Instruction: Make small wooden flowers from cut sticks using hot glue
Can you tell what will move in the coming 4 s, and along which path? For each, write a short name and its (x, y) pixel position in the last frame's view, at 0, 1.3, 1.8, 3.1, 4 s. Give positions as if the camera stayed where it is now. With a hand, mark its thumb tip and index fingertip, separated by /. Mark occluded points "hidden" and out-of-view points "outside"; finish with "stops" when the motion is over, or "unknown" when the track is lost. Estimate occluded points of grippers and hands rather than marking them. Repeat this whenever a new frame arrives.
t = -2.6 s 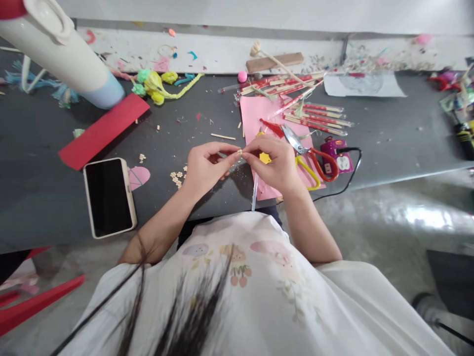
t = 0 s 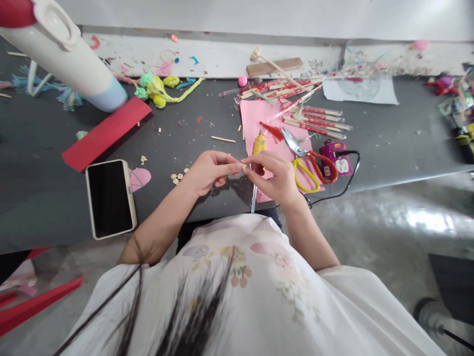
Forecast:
small wooden flower: (244, 166) (237, 153) stops
yellow hot glue gun: (258, 150) (274, 155) (308, 160) (289, 174) (289, 173)
left hand: (249, 168)/(241, 169) (240, 155)/(234, 157) stops
right hand: (248, 169)/(241, 165) (280, 169)/(278, 156) (292, 180)/(287, 167) (276, 189)/(270, 191) (276, 189)/(271, 192)

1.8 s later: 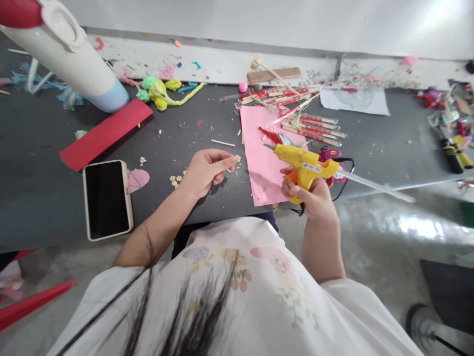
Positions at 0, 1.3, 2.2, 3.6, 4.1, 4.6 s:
small wooden flower: (238, 158) (237, 156) (237, 156) (239, 160) (249, 183) (252, 179)
yellow hot glue gun: (305, 166) (287, 178) (286, 178) (293, 173) (284, 152) (285, 151)
left hand: (241, 159)/(234, 163) (240, 158)/(231, 161) (241, 158)/(233, 162) (243, 161)/(236, 161) (253, 185)/(245, 185) (254, 180)/(248, 182)
right hand: (289, 185)/(285, 172) (274, 193)/(268, 196) (274, 194)/(269, 197) (279, 189)/(271, 187) (253, 182)/(260, 160) (252, 181)/(259, 161)

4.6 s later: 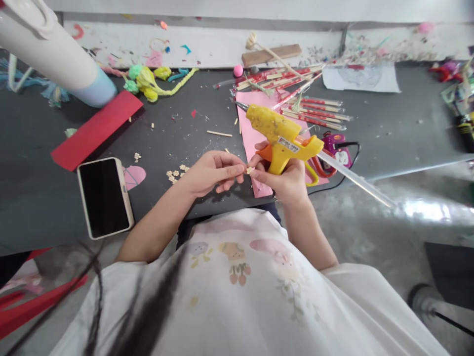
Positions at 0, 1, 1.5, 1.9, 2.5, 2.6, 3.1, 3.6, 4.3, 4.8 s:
small wooden flower: (250, 170) (245, 166) (242, 159) (235, 148) stops
yellow hot glue gun: (282, 136) (279, 139) (280, 141) (288, 163) (287, 172) stops
left hand: (251, 170)/(246, 173) (251, 166)/(243, 168) (249, 163)/(240, 162) (240, 149)/(232, 148) stops
right hand: (249, 172)/(256, 150) (244, 169)/(253, 147) (253, 162)/(255, 149) (269, 179)/(266, 173) (273, 189)/(266, 190) (273, 189)/(266, 190) (272, 189)/(267, 192) (272, 189)/(269, 194) (273, 190)/(270, 197) (277, 188)/(272, 192)

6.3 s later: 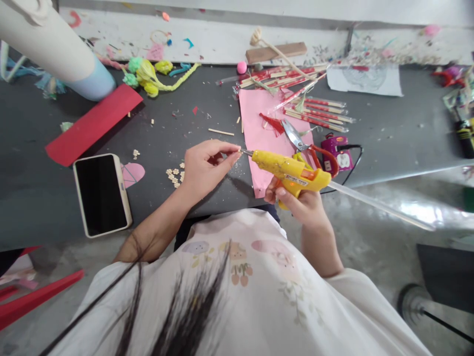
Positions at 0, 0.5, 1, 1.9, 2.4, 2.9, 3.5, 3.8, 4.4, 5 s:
small wooden flower: (240, 149) (237, 147) (223, 134) (214, 128) (215, 129) (222, 134) (225, 137) stops
yellow hot glue gun: (290, 172) (304, 158) (270, 156) (258, 167) stops
left hand: (238, 155)/(239, 150) (238, 149)/(235, 147) (226, 135)/(222, 135) (216, 129)/(214, 127) (218, 129)/(215, 128) (224, 135)/(221, 134) (226, 139)/(225, 137) stops
right hand: (276, 189)/(272, 191) (285, 171)/(286, 162) (277, 166)/(279, 157) (233, 151)/(233, 156) (232, 150)/(232, 154) (241, 142)/(243, 134) (239, 140)/(241, 136) (236, 143)/(240, 141) (239, 148)/(243, 142) (240, 144)/(240, 140)

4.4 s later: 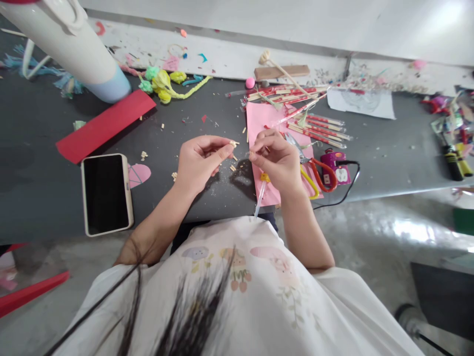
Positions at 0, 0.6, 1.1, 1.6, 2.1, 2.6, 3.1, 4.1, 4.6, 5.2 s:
small wooden flower: (233, 144) (235, 146) (238, 150) (239, 152) (240, 151) (240, 153) stops
short cut stick piece: (250, 152) (248, 149) (242, 149) (241, 151) (243, 151) (243, 153) stops
left hand: (235, 145)/(232, 144) (236, 147)/(233, 145) (240, 152)/(236, 150) (242, 153)/(236, 154) (241, 153)/(236, 153) (241, 155)/(236, 155) (243, 156)/(238, 155) (248, 163)/(242, 157) (245, 155)/(240, 156) (246, 159)/(239, 160)
right hand: (248, 157)/(251, 151) (248, 153)/(248, 149) (244, 152)/(242, 150) (243, 155)/(239, 151) (243, 154)/(245, 148) (243, 154)/(245, 155) (245, 156)/(247, 155) (248, 156)/(246, 157) (257, 153)/(256, 153) (270, 149)/(270, 150)

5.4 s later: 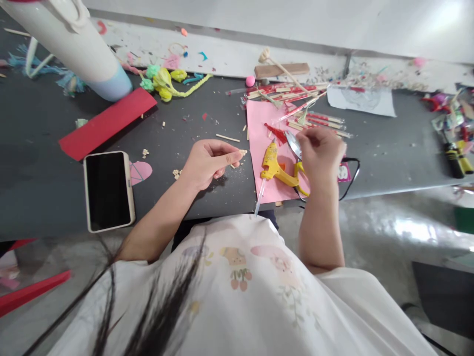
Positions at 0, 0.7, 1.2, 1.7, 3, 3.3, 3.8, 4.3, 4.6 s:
small wooden flower: (244, 152) (245, 151) (246, 153) (231, 137) (223, 152) (220, 153) (214, 145) stops
short cut stick piece: (245, 152) (247, 152) (248, 153) (233, 137) hidden hidden hidden hidden hidden
left hand: (245, 154)/(239, 156) (246, 155)/(243, 152) (245, 154)/(245, 152) (229, 139)/(228, 136) (222, 154)/(220, 154) (220, 156)/(219, 155) (206, 135)/(206, 136) (167, 108)/(171, 111) (120, 110)/(127, 113)
right hand: (300, 137)/(298, 138) (263, 150)/(258, 153) (247, 152)/(257, 163) (252, 150)/(253, 152) (251, 157)/(252, 161) (253, 158)/(250, 163) (256, 162)/(256, 166) (250, 167)/(254, 171) (242, 170)/(242, 173)

